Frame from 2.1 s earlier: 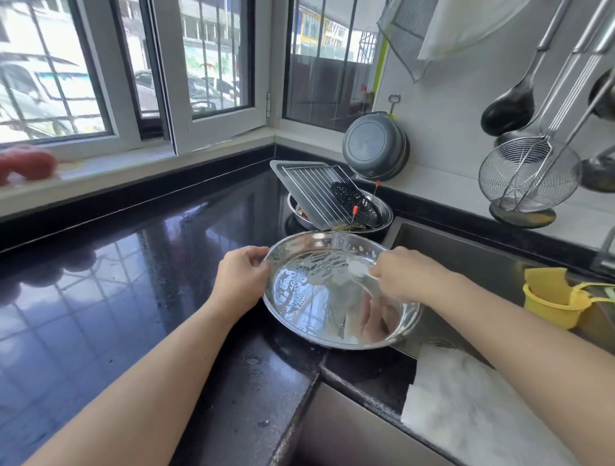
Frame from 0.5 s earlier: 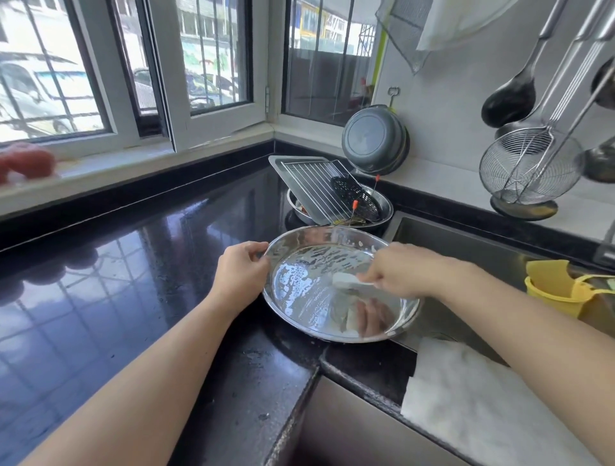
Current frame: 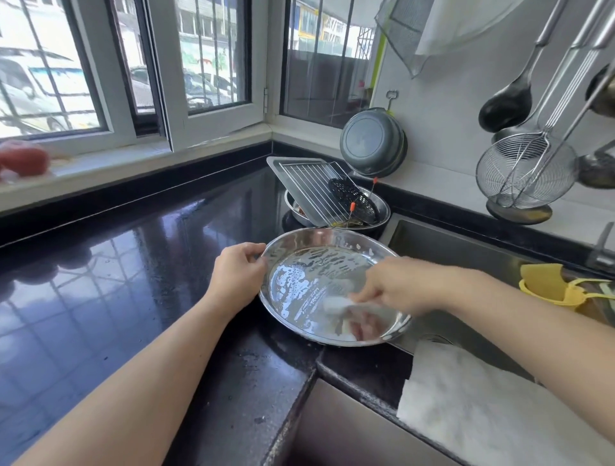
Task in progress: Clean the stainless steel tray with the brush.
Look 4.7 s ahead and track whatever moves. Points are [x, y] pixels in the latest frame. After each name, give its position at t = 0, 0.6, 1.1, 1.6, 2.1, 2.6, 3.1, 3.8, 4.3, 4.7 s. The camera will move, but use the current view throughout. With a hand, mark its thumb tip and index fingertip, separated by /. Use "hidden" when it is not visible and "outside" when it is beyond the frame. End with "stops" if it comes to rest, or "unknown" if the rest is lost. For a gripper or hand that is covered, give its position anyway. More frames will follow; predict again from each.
small white scrub brush: [346, 303] [371, 297] [384, 320] [386, 307] [388, 296] [379, 289] [360, 274] [405, 305] [405, 310] [339, 234]
right hand: [358, 299]/[350, 307] [382, 289]/[372, 300] [404, 290]/[384, 306] [406, 283]/[386, 295] [417, 276]/[392, 288] [401, 279]/[400, 285] [384, 274]/[382, 281] [425, 287]/[430, 294] [420, 295]/[422, 301] [362, 230]/[356, 227]

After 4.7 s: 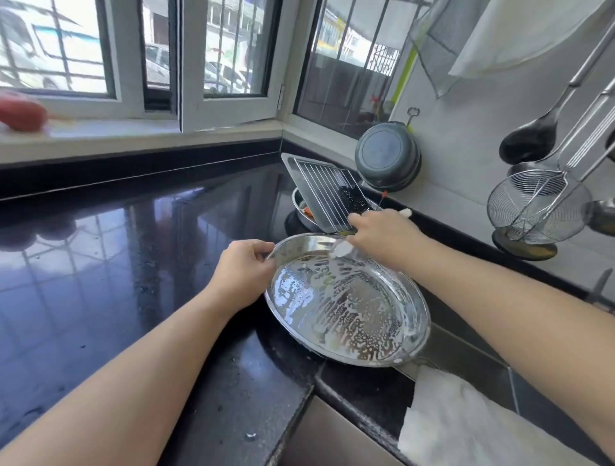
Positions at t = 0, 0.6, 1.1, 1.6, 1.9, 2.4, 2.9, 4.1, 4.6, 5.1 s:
round stainless steel tray: [347, 300] [346, 301] [345, 297] [343, 295] [343, 293] [342, 292] [345, 292] [345, 317] stops
small white scrub brush: [348, 244] [392, 260] [416, 286] [442, 334] [425, 353] [383, 361] [327, 343] [293, 262] [305, 244] [330, 273]
left hand: [277, 254]/[282, 254] [282, 250]/[280, 251] [277, 254]/[282, 256] [267, 257]/[275, 247] [276, 259]/[282, 265] [274, 260]/[284, 254] [271, 257]/[276, 267] [244, 225]/[274, 251] [249, 224]/[270, 242] [256, 227]/[282, 256]
right hand: [373, 243]/[367, 239] [414, 248]/[410, 253] [440, 272]/[437, 273] [463, 339]/[465, 346] [455, 363]/[447, 369] [418, 385]/[427, 398] [350, 358]/[361, 368] [319, 279]/[301, 272] [323, 264]/[312, 252] [327, 269]/[322, 272]

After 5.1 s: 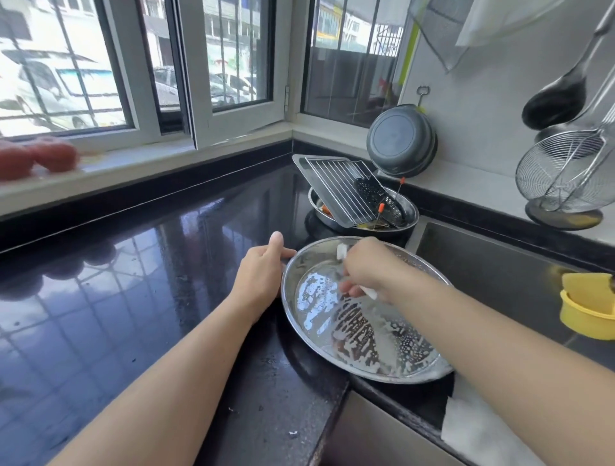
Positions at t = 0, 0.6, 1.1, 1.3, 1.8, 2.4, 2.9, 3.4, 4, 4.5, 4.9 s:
round stainless steel tray: [371, 309] [374, 305] [380, 302] [383, 306] [374, 307] [381, 312] [379, 307] [377, 305] [378, 304] [376, 315] [379, 314]
small white scrub brush: [354, 268] [313, 291] [302, 273] [316, 265] [333, 265] [337, 243] [382, 241] [410, 254] [424, 268] [334, 268] [368, 258]
left hand: [275, 233]/[304, 257] [278, 234]/[303, 257] [287, 273]/[315, 262] [292, 271]/[319, 261] [291, 268]/[316, 260] [296, 269]/[310, 254] [294, 268]/[308, 253] [296, 268]/[306, 250] [301, 269]/[316, 258] [303, 270]/[318, 259] [292, 265]/[311, 253]
right hand: [350, 265]/[346, 268] [334, 306]/[329, 307] [313, 289]/[307, 297] [322, 279]/[317, 285] [331, 259]/[325, 266] [345, 233]/[346, 239] [398, 208]/[384, 209] [427, 224]/[416, 223] [439, 245]/[439, 248] [359, 267]/[354, 274] [393, 273]/[385, 273]

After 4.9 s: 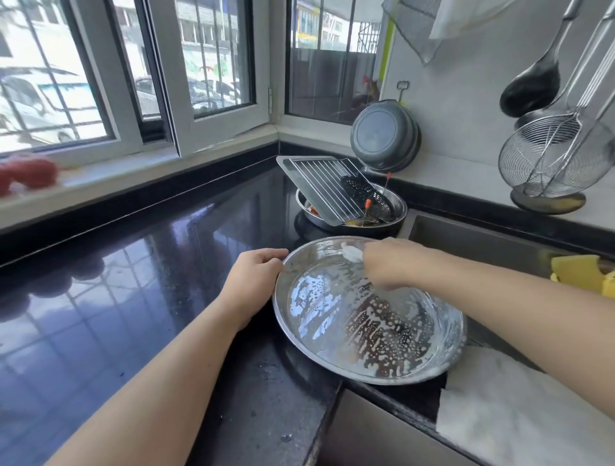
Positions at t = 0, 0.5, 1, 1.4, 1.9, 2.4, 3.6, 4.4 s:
round stainless steel tray: [370, 310] [369, 309] [371, 314] [368, 311] [367, 306] [365, 314] [361, 303] [357, 295]
small white scrub brush: [357, 255] [321, 265] [321, 247] [305, 255] [293, 268] [294, 314] [343, 351] [475, 319]
left hand: [281, 267]/[299, 253] [285, 272]/[303, 262] [278, 271]/[298, 261] [285, 266]/[298, 260] [270, 273]/[294, 266] [277, 271]/[290, 253] [292, 260]/[293, 253] [284, 263]/[287, 249]
right hand: [383, 268]/[375, 269] [307, 264]/[311, 274] [336, 249]/[339, 265] [317, 264]/[295, 238] [308, 273]/[285, 254] [317, 314]/[285, 302] [372, 347]/[385, 371] [510, 314]/[450, 305]

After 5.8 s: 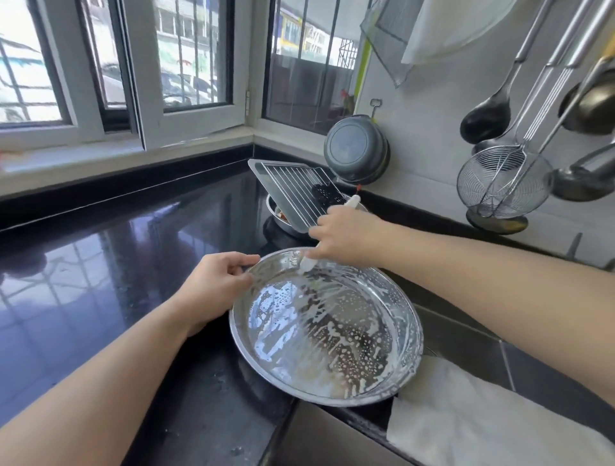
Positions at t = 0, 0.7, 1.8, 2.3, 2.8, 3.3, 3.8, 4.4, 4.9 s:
small white scrub brush: [316, 254] [366, 262] [376, 283] [328, 254] [275, 279] [288, 251] [293, 246] [362, 250] [350, 253]
left hand: [249, 275]/[260, 257] [247, 278]/[260, 259] [252, 273]/[259, 254] [248, 275]/[259, 254] [251, 273]/[256, 254] [245, 277]/[259, 256] [246, 277]/[267, 264] stops
right hand: [332, 249]/[309, 250] [391, 251]/[392, 258] [395, 269]/[394, 274] [348, 261]/[322, 246] [293, 290]/[277, 287] [299, 265]/[286, 250] [308, 264]/[296, 247] [372, 278]/[362, 262] [367, 276]/[358, 253]

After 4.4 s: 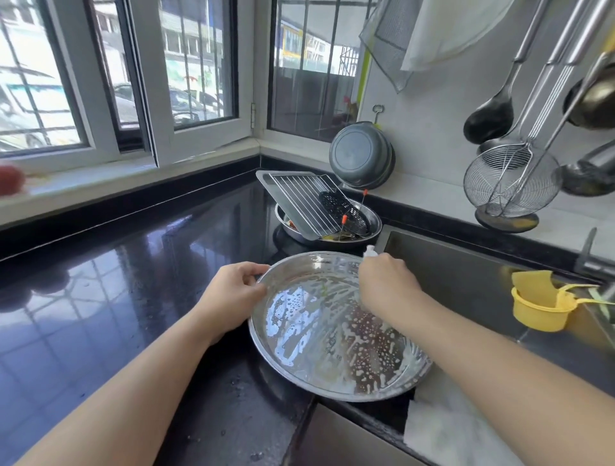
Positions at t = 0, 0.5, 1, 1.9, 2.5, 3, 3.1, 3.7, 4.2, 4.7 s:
round stainless steel tray: [341, 326] [340, 323] [340, 321] [340, 323] [337, 320] [339, 322] [340, 322] [338, 318] [340, 314] [331, 309]
small white scrub brush: [371, 255] [359, 258] [364, 285] [325, 328] [340, 353] [336, 275] [326, 281] [404, 316] [355, 307] [367, 310]
left hand: [264, 283]/[280, 272] [263, 286]/[281, 275] [273, 280]/[282, 275] [262, 286]/[282, 276] [262, 283]/[281, 271] [265, 284]/[281, 271] [264, 284]/[280, 274] [269, 281]/[279, 271] [264, 282]/[282, 274] [257, 297]/[257, 308]
right hand: [382, 282]/[372, 267] [377, 281]/[367, 258] [385, 295]/[379, 296] [354, 326]/[323, 322] [362, 350]/[339, 358] [358, 280]/[333, 280] [345, 285]/[325, 285] [423, 305]/[410, 313] [388, 304]/[364, 309] [407, 317]/[381, 319]

